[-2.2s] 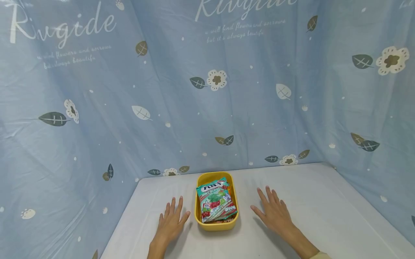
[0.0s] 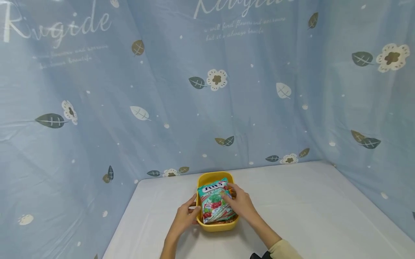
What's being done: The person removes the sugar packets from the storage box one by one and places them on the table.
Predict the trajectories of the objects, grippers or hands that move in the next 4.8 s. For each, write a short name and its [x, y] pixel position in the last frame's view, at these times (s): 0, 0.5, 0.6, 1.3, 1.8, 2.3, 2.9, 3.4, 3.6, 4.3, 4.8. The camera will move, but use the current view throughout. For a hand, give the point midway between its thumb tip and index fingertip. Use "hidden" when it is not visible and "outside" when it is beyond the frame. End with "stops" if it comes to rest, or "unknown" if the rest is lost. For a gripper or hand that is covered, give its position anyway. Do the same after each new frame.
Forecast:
teal Fox's candy packet: [216, 201] [217, 202] [217, 201] [217, 201] [218, 201] [218, 201] [218, 201] [222, 198] [224, 196] [243, 185] [253, 182]
right hand: [223, 192] [223, 191] [221, 192] [222, 193] [223, 192] [224, 191] [224, 190] [229, 187] [231, 185] [251, 176] [261, 173]

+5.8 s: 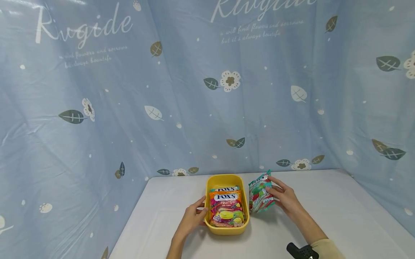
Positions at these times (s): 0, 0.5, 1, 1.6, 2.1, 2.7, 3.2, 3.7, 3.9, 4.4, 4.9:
right hand: [268, 183] [268, 184] [269, 190] [267, 196] [269, 199] [269, 199] [270, 199] [270, 199] [269, 199] [261, 197] [255, 197]

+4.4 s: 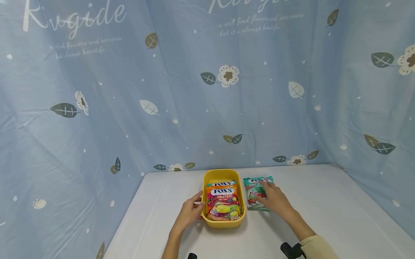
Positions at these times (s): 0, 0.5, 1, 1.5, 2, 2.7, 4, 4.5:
right hand: [257, 191] [251, 191] [245, 191] [235, 192] [225, 192] [220, 199] [221, 202] [221, 194]

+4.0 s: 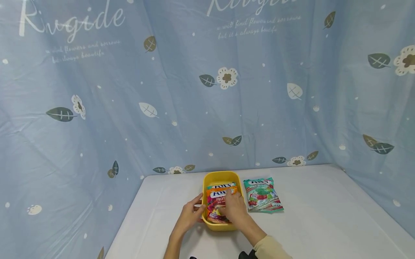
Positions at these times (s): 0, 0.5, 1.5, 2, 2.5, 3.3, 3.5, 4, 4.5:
orange and red Fox's candy packet: [221, 206] [221, 204] [221, 204] [220, 203] [219, 202] [221, 201] [221, 201] [223, 200] [227, 196]
right hand: [221, 204] [221, 196] [221, 193] [221, 193] [220, 192] [221, 190] [222, 190] [223, 189] [228, 186]

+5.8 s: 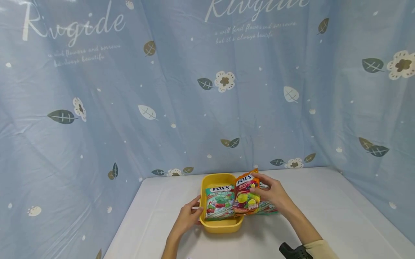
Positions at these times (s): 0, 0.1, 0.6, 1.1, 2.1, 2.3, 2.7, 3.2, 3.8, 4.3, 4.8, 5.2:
orange and red Fox's candy packet: [246, 192] [248, 192] [262, 190] [272, 189] [284, 192] [284, 193] [286, 193] [289, 195] [290, 200] stops
right hand: [251, 182] [253, 182] [267, 178] [278, 178] [290, 181] [290, 180] [293, 180] [296, 185] [294, 193] [294, 195] stops

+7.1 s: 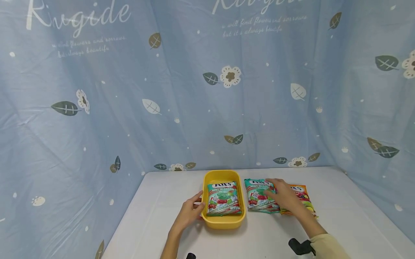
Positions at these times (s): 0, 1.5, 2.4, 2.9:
right hand: [265, 187] [229, 188] [219, 192] [218, 195]

